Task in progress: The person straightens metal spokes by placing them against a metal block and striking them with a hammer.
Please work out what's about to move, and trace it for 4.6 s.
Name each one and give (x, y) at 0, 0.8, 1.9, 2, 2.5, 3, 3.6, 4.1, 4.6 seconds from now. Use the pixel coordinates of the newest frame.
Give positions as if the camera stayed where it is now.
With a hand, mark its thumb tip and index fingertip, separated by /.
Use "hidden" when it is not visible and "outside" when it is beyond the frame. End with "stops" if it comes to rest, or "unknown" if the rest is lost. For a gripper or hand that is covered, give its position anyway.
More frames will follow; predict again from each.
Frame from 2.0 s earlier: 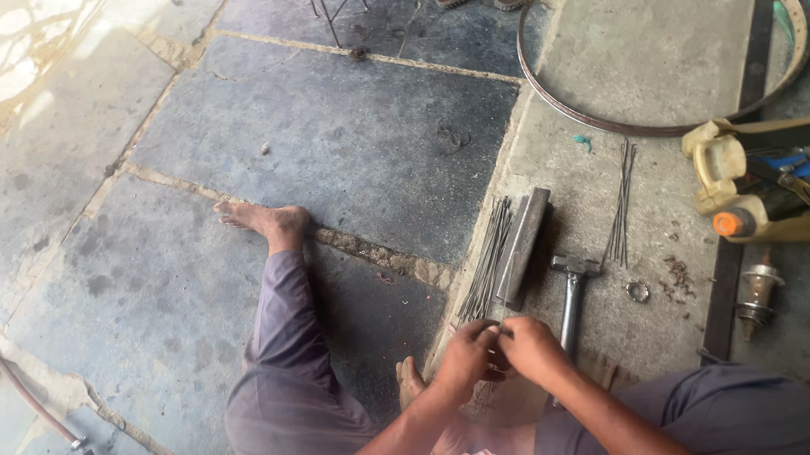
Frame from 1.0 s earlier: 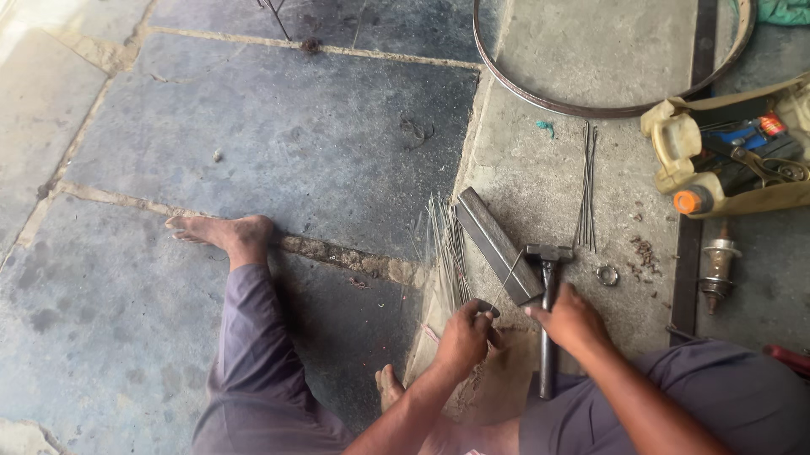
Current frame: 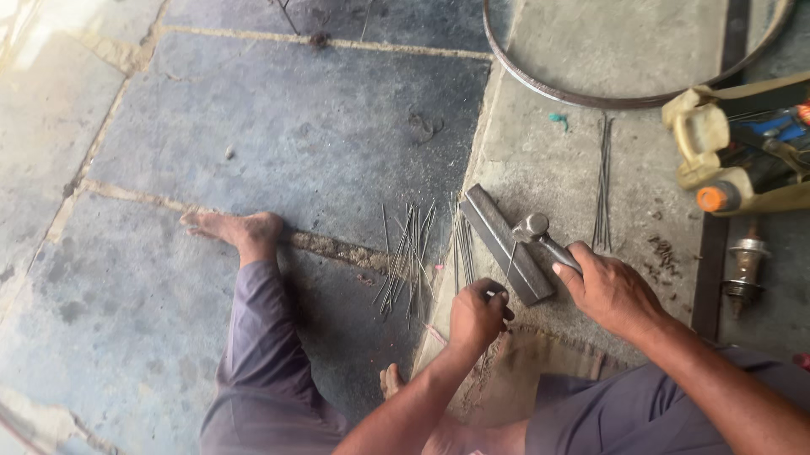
steel hammer: (558, 252) (548, 247) (544, 258) (543, 256) (577, 246) stops
thin metal spoke: (508, 274) (506, 270) (505, 295) (507, 293) (504, 276) (494, 290) (501, 303) (503, 291) (542, 261)
left hand: (503, 292)/(506, 292) (503, 289)/(506, 292) (511, 287)/(513, 291) (510, 286)/(512, 291) (505, 282)/(511, 282) (499, 288)/(493, 287) (509, 324)/(500, 329) (510, 353)/(511, 359) (478, 309)/(474, 311)
right hand: (559, 265)/(574, 265) (556, 262)/(566, 260) (550, 271)/(563, 267) (551, 269)/(562, 267) (577, 249)/(586, 257) (499, 267)/(517, 267) (493, 272)/(510, 278) (497, 272)/(508, 279) (579, 222)/(584, 219)

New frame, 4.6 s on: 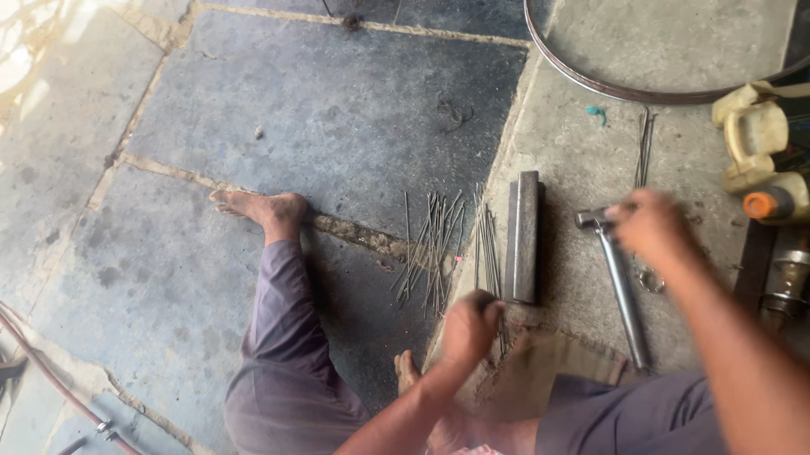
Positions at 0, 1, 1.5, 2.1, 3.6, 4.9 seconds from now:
thin metal spoke: (572, 257) (670, 195) stops
bunch of metal spokes: (440, 249) (435, 237) (436, 245) (447, 236) (406, 319) (406, 319)
left hand: (501, 302)/(496, 304) (461, 264)/(458, 260) (420, 256)/(401, 246) (456, 268)/(437, 258) (518, 326)/(521, 336) (523, 320)/(531, 325)
right hand: (615, 218)/(620, 215) (563, 303)/(578, 281) (559, 307)/(570, 286) (554, 305)/(564, 285) (543, 216)/(539, 220) (535, 308)/(522, 285)

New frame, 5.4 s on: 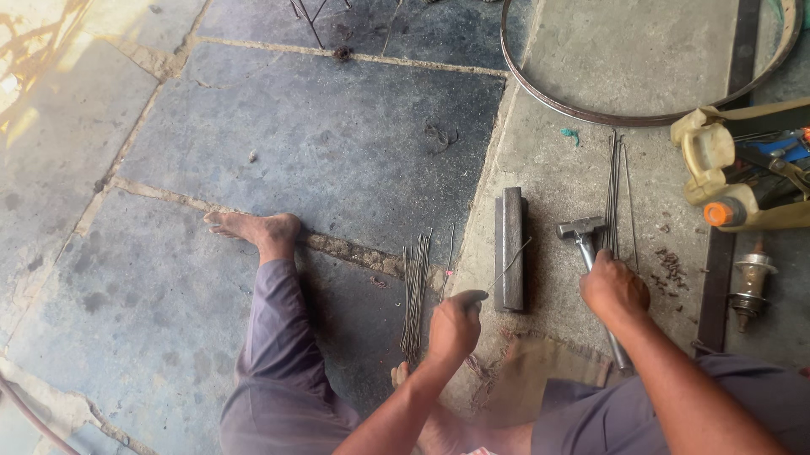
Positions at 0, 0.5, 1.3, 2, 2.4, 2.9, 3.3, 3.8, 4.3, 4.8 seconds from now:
steel hammer: (591, 259) (567, 261) (550, 266) (547, 264) (542, 263) (571, 256) (551, 263) (547, 266) (550, 261) (546, 258)
thin metal spoke: (509, 265) (492, 255) (489, 260) (486, 258) (484, 257) (491, 254) (488, 261) (489, 259) stops
left hand: (473, 300)/(483, 292) (444, 272)/(461, 262) (441, 275)/(458, 274) (440, 269)/(463, 264) (441, 267)/(462, 261) (443, 271)/(457, 271) (450, 271)/(466, 265) (452, 270)/(463, 265) (451, 267)/(463, 264) (451, 261)/(466, 258)
right hand: (587, 278)/(605, 267) (565, 277)/(574, 256) (550, 279)/(552, 249) (552, 280)/(556, 250) (551, 283)/(553, 251) (565, 270)/(571, 255) (548, 279)/(552, 256) (549, 283)/(552, 259) (549, 276)/(552, 251) (547, 274)/(553, 245)

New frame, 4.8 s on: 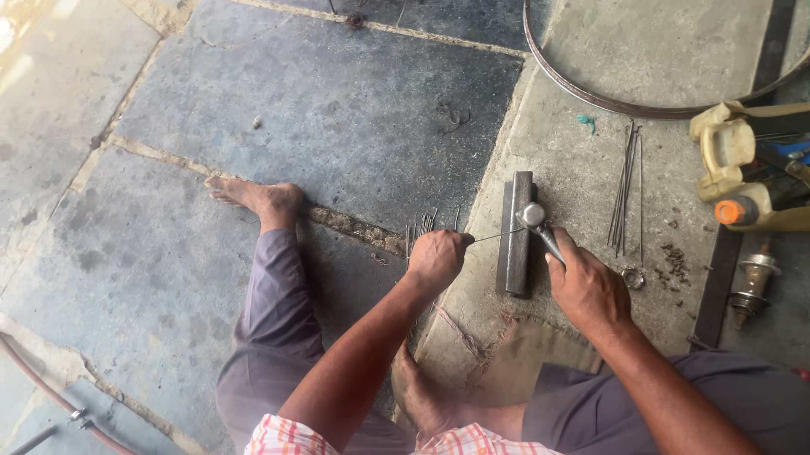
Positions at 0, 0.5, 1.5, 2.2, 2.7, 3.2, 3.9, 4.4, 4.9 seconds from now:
steel hammer: (552, 244) (564, 243) (545, 254) (543, 256) (568, 242) (555, 239) (546, 246) (539, 261) (544, 257)
thin metal spoke: (494, 236) (505, 250) (511, 283) (508, 290) (506, 278) (508, 282) (506, 282) (506, 287) (507, 291)
left hand: (456, 242)/(471, 240) (484, 286)/(486, 277) (512, 291)/(518, 300) (509, 307)/(508, 311) (504, 309)/(507, 314) (504, 309)/(507, 315) (505, 306)/(507, 314) (504, 305)/(507, 311) (505, 325)/(506, 324)
right hand: (553, 259)/(560, 230) (558, 256)/(566, 237) (550, 267)/(550, 241) (549, 268)/(550, 237) (561, 254)/(567, 238) (551, 252)/(559, 229) (549, 260)/(551, 237) (547, 274)/(549, 246) (547, 269)/(550, 245)

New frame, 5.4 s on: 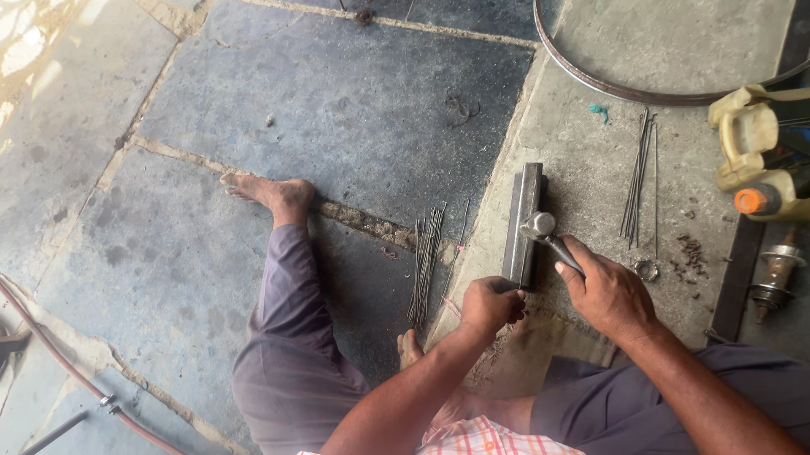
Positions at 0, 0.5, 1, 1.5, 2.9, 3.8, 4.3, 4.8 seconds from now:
steel hammer: (564, 254) (561, 255) (559, 241) (560, 254) (580, 240) (577, 241) (589, 257) (589, 257)
thin metal spoke: (523, 278) (519, 278) (518, 278) (519, 274) (518, 282) (509, 299) (495, 290) (497, 289)
left hand: (521, 292)/(521, 292) (516, 297)/(516, 296) (515, 308)/(515, 312) (515, 300)/(515, 302) (514, 324)/(513, 327) (468, 372)/(471, 369) (441, 342)/(443, 343) (446, 345)/(450, 348)
right hand: (561, 267)/(566, 239) (562, 264)/(565, 239) (562, 256)/(564, 229) (564, 266)/(562, 242) (576, 252)/(581, 236) (572, 256)/(579, 235) (555, 271)/(578, 226) (518, 296)/(537, 251)

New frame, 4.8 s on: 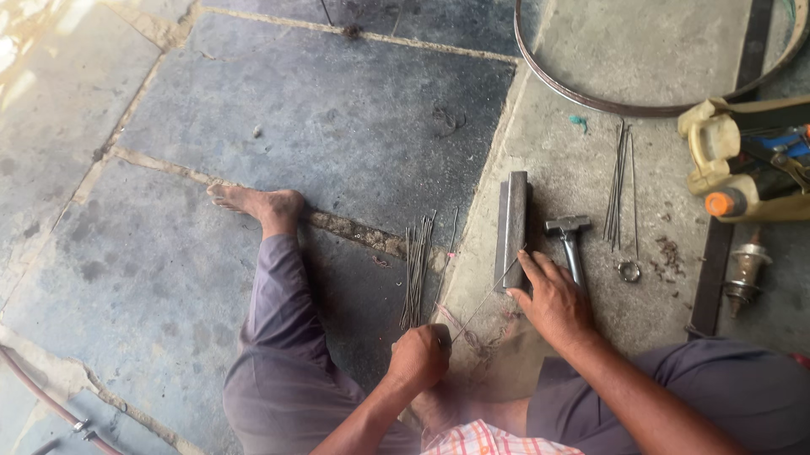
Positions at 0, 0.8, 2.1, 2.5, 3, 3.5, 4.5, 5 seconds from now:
steel hammer: (573, 257) (575, 257) (551, 267) (565, 255) (549, 268) (555, 264) (554, 263) (548, 264)
thin metal spoke: (487, 289) (507, 271) stops
left hand: (440, 346)/(444, 349) (493, 289)/(493, 287) (491, 287)/(491, 285) (490, 283)/(489, 281) (485, 277)/(491, 288) (484, 283)/(489, 286) stops
right hand: (508, 296)/(525, 252) (564, 267)/(586, 249) (555, 274)/(561, 266) (560, 263)/(571, 264) (552, 276)/(556, 266) (556, 272)/(563, 274) (551, 272)/(558, 259) (549, 271)/(554, 266)

